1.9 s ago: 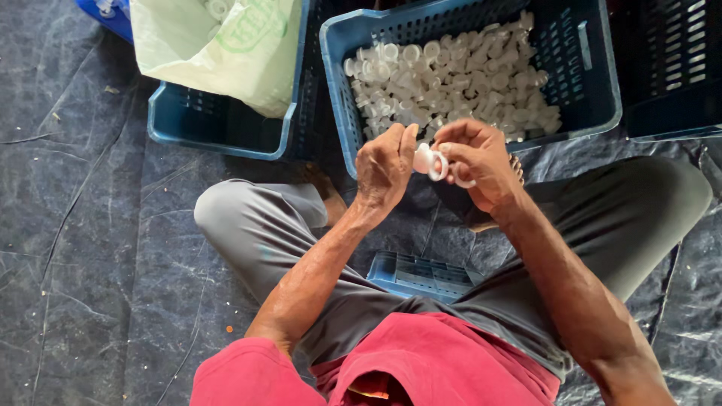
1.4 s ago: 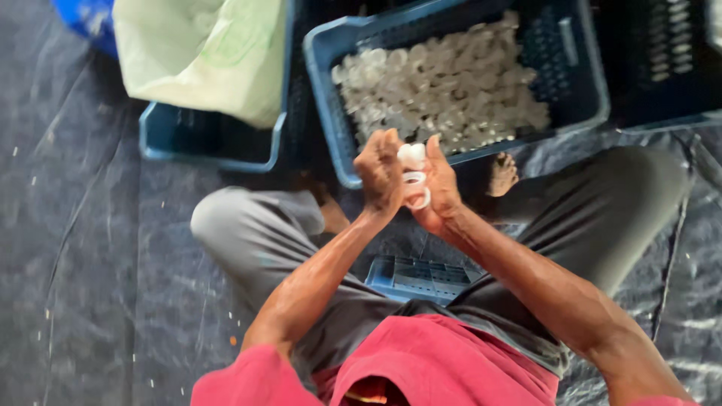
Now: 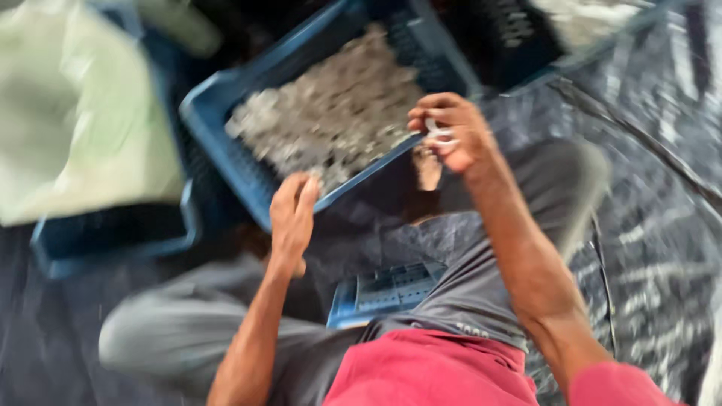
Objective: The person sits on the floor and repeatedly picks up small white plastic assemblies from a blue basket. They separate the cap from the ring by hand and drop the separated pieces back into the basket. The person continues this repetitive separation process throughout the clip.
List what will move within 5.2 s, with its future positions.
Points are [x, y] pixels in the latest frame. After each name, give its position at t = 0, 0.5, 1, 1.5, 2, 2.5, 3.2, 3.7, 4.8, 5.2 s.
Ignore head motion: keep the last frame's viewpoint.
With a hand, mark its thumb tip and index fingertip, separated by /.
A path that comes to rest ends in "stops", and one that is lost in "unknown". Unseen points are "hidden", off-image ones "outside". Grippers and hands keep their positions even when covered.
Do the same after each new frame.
white plastic rings: [438, 134] hidden hidden hidden [348, 184] hidden hidden hidden [352, 202] [354, 204]
white plastic cap assembly: hidden hidden hidden [329, 141] [321, 186] [321, 184] [318, 199] stops
left hand: [314, 181]/[315, 180] [171, 137]/[196, 136] [111, 160]/[145, 152] [239, 143]/[249, 149] [303, 176]/[301, 191] [294, 169]/[302, 180] [297, 171]/[318, 184] [282, 175]/[299, 188] [292, 186]/[296, 188] [290, 183]/[295, 193]
right hand: [432, 109]/[428, 104] [342, 149]/[345, 147] [337, 176]/[319, 170] [335, 154]/[337, 143] [318, 203]/[316, 179] [322, 196]/[316, 185] [320, 219]/[304, 187] [319, 212]/[310, 181] [329, 160]/[320, 185] [345, 149]/[325, 180]

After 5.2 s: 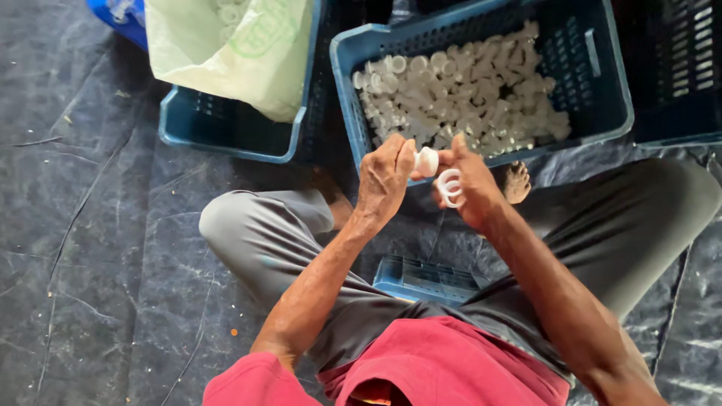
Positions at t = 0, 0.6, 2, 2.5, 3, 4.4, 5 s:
white plastic rings: [449, 187] [454, 186] hidden [551, 191] hidden hidden hidden
white plastic cap assembly: [426, 162] [429, 169] [496, 164] hidden hidden hidden hidden
left hand: [408, 142]/[406, 153] [414, 145]/[406, 160] [427, 164]/[428, 156] [378, 112]/[378, 115] unknown
right hand: [467, 131]/[430, 155] [465, 134]/[429, 156] [512, 184]/[512, 178] [545, 173]/[544, 166] [470, 232]/[470, 236] [500, 292]/[504, 290] [444, 258]/[446, 251]

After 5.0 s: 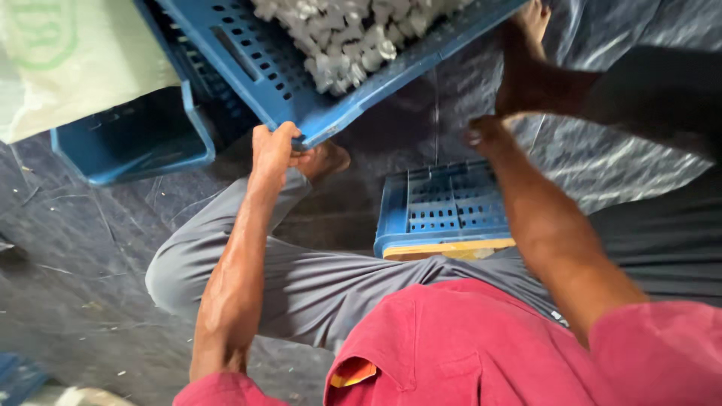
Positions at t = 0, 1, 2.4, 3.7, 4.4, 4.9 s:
white plastic cap assembly: hidden hidden hidden [367, 30] [348, 82] [338, 60]
white plastic cap assembly: hidden hidden hidden [328, 51] [316, 82] [290, 70]
left hand: [296, 128]/[301, 134] [81, 51]/[97, 35] [66, 93]/[77, 55] [358, 49]/[345, 27] [359, 93]/[285, 28] [313, 49]/[314, 55]

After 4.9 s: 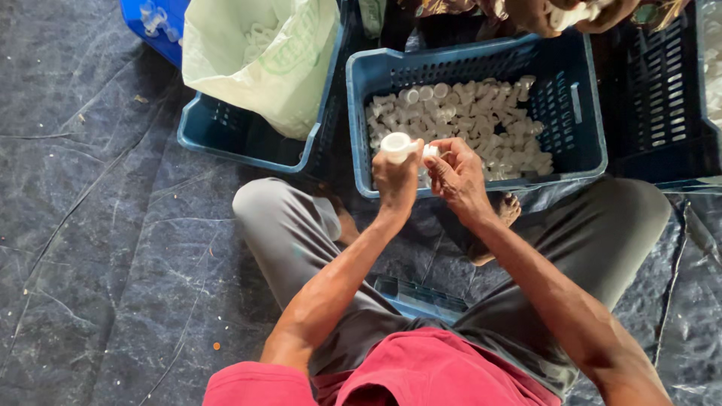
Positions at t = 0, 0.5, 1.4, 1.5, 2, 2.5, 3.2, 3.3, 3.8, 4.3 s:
white plastic cap assembly: [396, 145] [391, 134] [411, 150] [417, 154] [413, 151] [412, 149] [411, 150] [414, 152] [429, 171] [425, 170]
left hand: [418, 142]/[413, 146] [414, 136]/[416, 137] [412, 143]/[414, 138] [415, 145]/[416, 141] [416, 146]/[417, 141] [411, 147]/[414, 140] [409, 147]/[413, 140] [410, 147]/[414, 141] [415, 166]/[412, 165] [410, 175]/[408, 173]
right hand: [430, 153]/[431, 148] [446, 155]/[447, 136] [454, 144]/[443, 146] [442, 146]/[433, 155] [443, 159]/[430, 156] [448, 152]/[439, 150] [450, 155]/[439, 151] [453, 143]/[434, 156] [438, 153]/[433, 162] [433, 154]/[432, 161]

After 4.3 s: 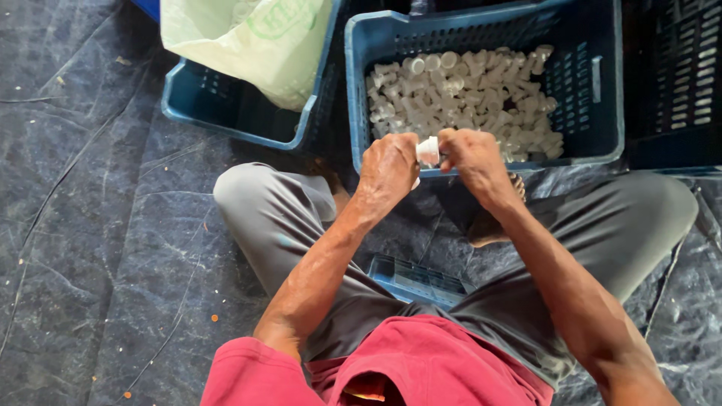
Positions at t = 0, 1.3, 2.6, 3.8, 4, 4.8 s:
white plastic rings: hidden hidden [624, 139] [615, 153] [608, 144] hidden
left hand: [412, 156]/[409, 154] [413, 162]/[410, 160] [687, 11]/[684, 15] [413, 127]/[433, 110] [416, 128]/[423, 116] [428, 136]/[436, 128]
right hand: [438, 135]/[436, 142] [429, 154]/[428, 155] [637, 108]/[630, 101] [636, 122]/[624, 135] [618, 109]/[612, 115] [455, 133]/[441, 133]

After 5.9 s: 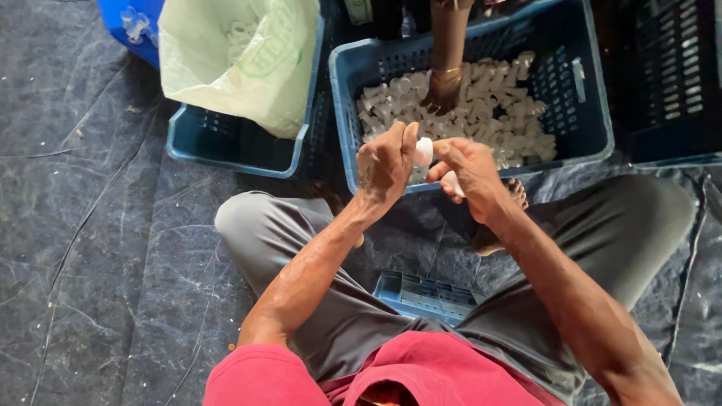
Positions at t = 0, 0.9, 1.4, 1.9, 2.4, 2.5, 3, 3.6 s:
white plastic rings: [453, 184] [448, 186] [451, 186] hidden hidden hidden [458, 178] [499, 139]
white plastic cap assembly: [423, 151] [432, 159] [432, 158] [422, 158] [437, 143] [435, 146] [433, 153] [400, 132]
left hand: [414, 126]/[405, 144] [429, 140]/[412, 152] [428, 134]/[412, 149] [412, 124]/[407, 149] [421, 139]/[412, 152] [414, 132]/[410, 161] [419, 142]/[405, 155] [380, 115]/[384, 152]
right hand: [435, 147]/[429, 145] [442, 140]/[426, 156] [456, 130]/[430, 156] [420, 167]/[426, 142] [437, 153]/[439, 130] [431, 162]/[437, 129] [445, 138]/[433, 146] [488, 127]/[486, 109]

